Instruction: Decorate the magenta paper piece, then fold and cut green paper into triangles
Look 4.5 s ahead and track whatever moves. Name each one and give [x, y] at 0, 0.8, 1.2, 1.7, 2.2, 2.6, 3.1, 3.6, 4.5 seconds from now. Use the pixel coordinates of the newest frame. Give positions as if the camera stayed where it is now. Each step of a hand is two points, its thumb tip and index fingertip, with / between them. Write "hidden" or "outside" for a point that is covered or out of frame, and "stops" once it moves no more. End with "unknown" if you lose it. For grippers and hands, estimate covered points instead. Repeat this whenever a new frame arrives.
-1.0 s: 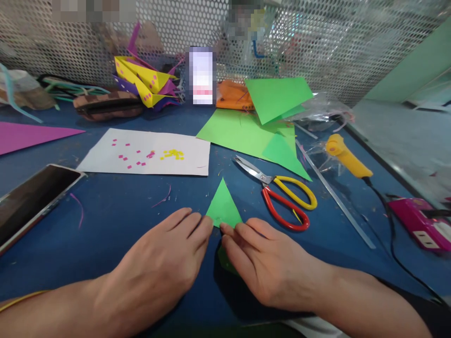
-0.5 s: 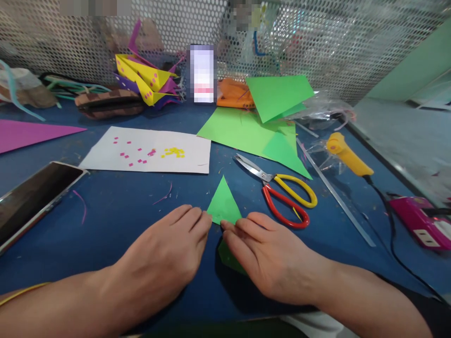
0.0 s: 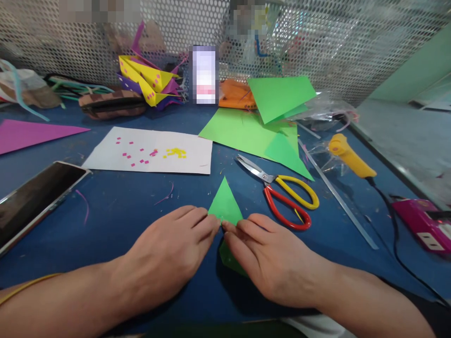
folded green paper triangle: [228, 214] [229, 216] [229, 216] [231, 227] [239, 233] [241, 235] [234, 231] [231, 220] [232, 217]
yellow hot glue gun: [350, 157] [350, 157] [350, 157] [350, 157] [350, 157] [343, 149] [369, 135] [304, 266] [296, 288]
left hand: [212, 239]/[217, 235] [207, 222]/[215, 225] [212, 240]/[221, 237] [217, 244]/[229, 241] [220, 256]/[230, 262] [225, 258]/[231, 263] [230, 258]/[230, 255] [223, 263]/[233, 252] [212, 264]/[235, 251]
right hand: [237, 249]/[225, 234] [237, 251]/[227, 236] [237, 251]/[228, 238] [244, 241]/[227, 239] [263, 205]/[247, 199] [343, 160]/[346, 153] [358, 146]/[361, 142] [294, 273]/[292, 255] [289, 287]/[285, 274]

